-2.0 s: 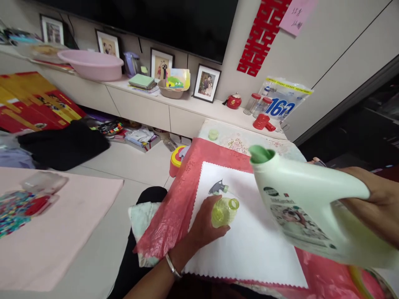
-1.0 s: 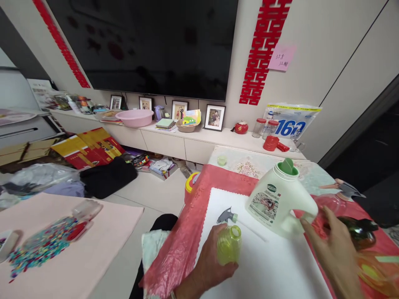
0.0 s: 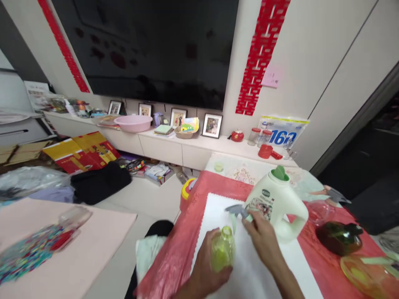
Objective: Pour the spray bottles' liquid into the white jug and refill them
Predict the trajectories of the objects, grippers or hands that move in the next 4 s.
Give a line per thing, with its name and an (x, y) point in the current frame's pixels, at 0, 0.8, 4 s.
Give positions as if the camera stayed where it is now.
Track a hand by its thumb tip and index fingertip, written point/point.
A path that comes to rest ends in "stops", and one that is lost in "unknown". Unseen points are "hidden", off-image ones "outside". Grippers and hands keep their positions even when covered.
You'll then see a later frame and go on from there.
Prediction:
grey trigger spray head with tube: (238, 212) (268, 205) (233, 232)
right hand: (244, 220)/(243, 214) (264, 214)/(264, 205) (231, 244)/(231, 234)

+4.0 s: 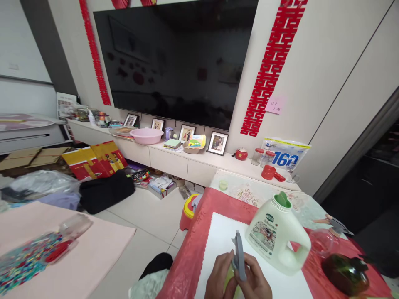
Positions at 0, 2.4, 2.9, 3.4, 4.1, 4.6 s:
yellow-green translucent spray bottle: (233, 281) hidden (230, 279) (229, 280) (227, 278) (226, 275)
grey trigger spray head with tube: (239, 255) hidden (240, 265) (242, 270) (239, 270) (234, 265)

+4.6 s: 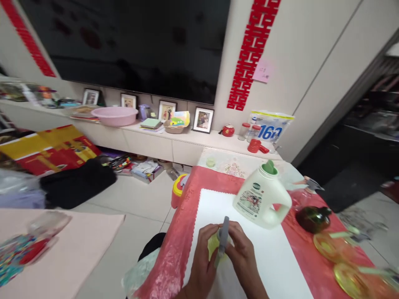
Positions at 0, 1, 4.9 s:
yellow-green translucent spray bottle: (216, 245) (281, 260) hidden
grey trigger spray head with tube: (223, 235) (307, 245) hidden
left hand: (218, 248)/(217, 230) (216, 239)/(219, 227) (201, 187)/(203, 183)
right hand: (221, 239)/(218, 227) (295, 249)/(291, 243) unknown

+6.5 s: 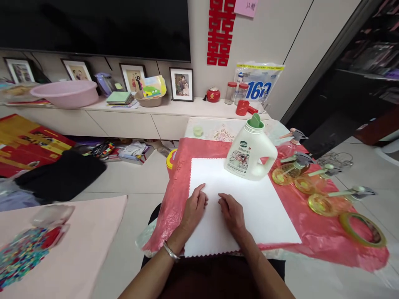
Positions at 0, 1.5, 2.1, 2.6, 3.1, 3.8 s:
white jug with green spout: (249, 152) (249, 152) (249, 152) (249, 152) (240, 162) (228, 177)
left hand: (205, 193)/(206, 185) (201, 195)/(211, 175) (205, 191)/(215, 172) (204, 192)/(207, 180) (206, 192)/(207, 180) (198, 191)/(203, 180)
right hand: (221, 200)/(220, 196) (235, 195)/(239, 174) (236, 194)/(238, 171) (268, 174)/(276, 166) unknown

